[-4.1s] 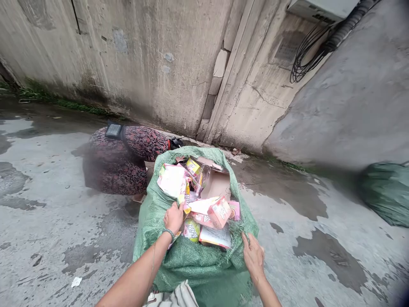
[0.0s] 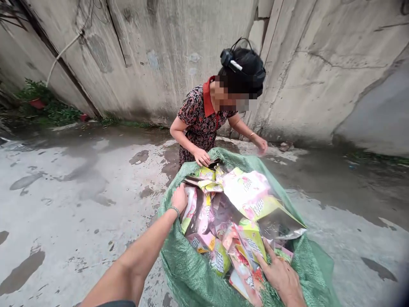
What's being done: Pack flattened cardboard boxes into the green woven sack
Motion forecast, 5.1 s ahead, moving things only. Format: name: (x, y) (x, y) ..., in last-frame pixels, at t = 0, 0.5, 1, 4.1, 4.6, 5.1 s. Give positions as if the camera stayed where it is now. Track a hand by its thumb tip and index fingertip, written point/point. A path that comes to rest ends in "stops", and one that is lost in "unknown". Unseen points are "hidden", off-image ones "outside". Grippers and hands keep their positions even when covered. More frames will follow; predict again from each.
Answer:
green woven sack: (243, 239) (226, 238) (235, 251) (237, 255) (253, 262) (249, 265)
right hand: (259, 250)/(265, 241) (258, 258)/(265, 245) (284, 273)/(286, 253) (277, 263)/(273, 229) outside (259, 202)/(248, 195)

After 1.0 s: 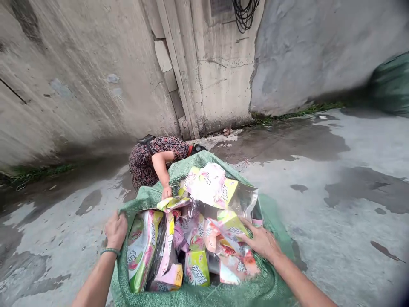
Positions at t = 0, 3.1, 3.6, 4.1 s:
left hand: (121, 209)/(124, 212) (201, 204)/(203, 196) (193, 194)/(195, 191) (175, 195)/(179, 187)
right hand: (240, 231)/(240, 215) (229, 228)/(222, 202) (310, 177)/(313, 189) (201, 188)/(195, 186)

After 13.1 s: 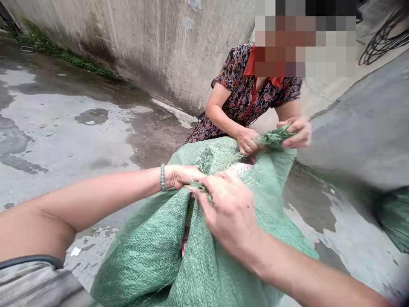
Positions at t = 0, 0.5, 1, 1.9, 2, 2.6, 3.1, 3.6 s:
green woven sack: (204, 235) (198, 235) (217, 217) (209, 221) (211, 222) (208, 218) (203, 221) (199, 213)
right hand: (205, 188)/(201, 190) (218, 205)/(211, 192) unknown

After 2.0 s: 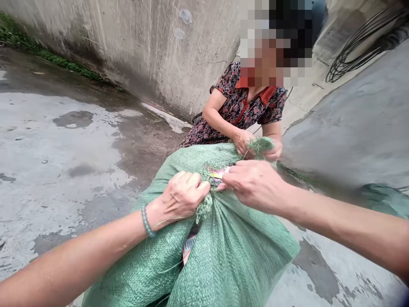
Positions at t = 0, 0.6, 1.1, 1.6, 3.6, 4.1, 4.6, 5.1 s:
green woven sack: (204, 229) (201, 225) (195, 228) (191, 220) hidden hidden (261, 238) outside
left hand: (205, 185)/(198, 192) (202, 171)/(190, 169) (181, 197)/(171, 206) (164, 173)/(166, 190) unknown
right hand: (222, 182)/(229, 187) (223, 182)/(233, 190) (220, 200)/(227, 204) (202, 189)/(202, 196) unknown

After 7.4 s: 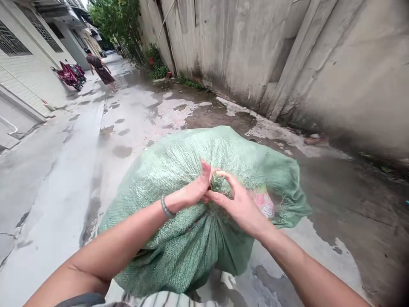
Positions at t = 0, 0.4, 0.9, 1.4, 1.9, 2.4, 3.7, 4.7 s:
green woven sack: (201, 205) (190, 204) (186, 196) (186, 202) (190, 203) (191, 204) (184, 198) (187, 188)
left hand: (202, 159)/(225, 180) (218, 185)/(211, 191) unknown
right hand: (213, 194)/(218, 180) (216, 168)/(220, 168) (200, 173)/(202, 174) (207, 179)/(208, 175) (196, 189)/(195, 196) (214, 186)/(207, 189) (196, 171)/(191, 179) (201, 147)/(212, 163)

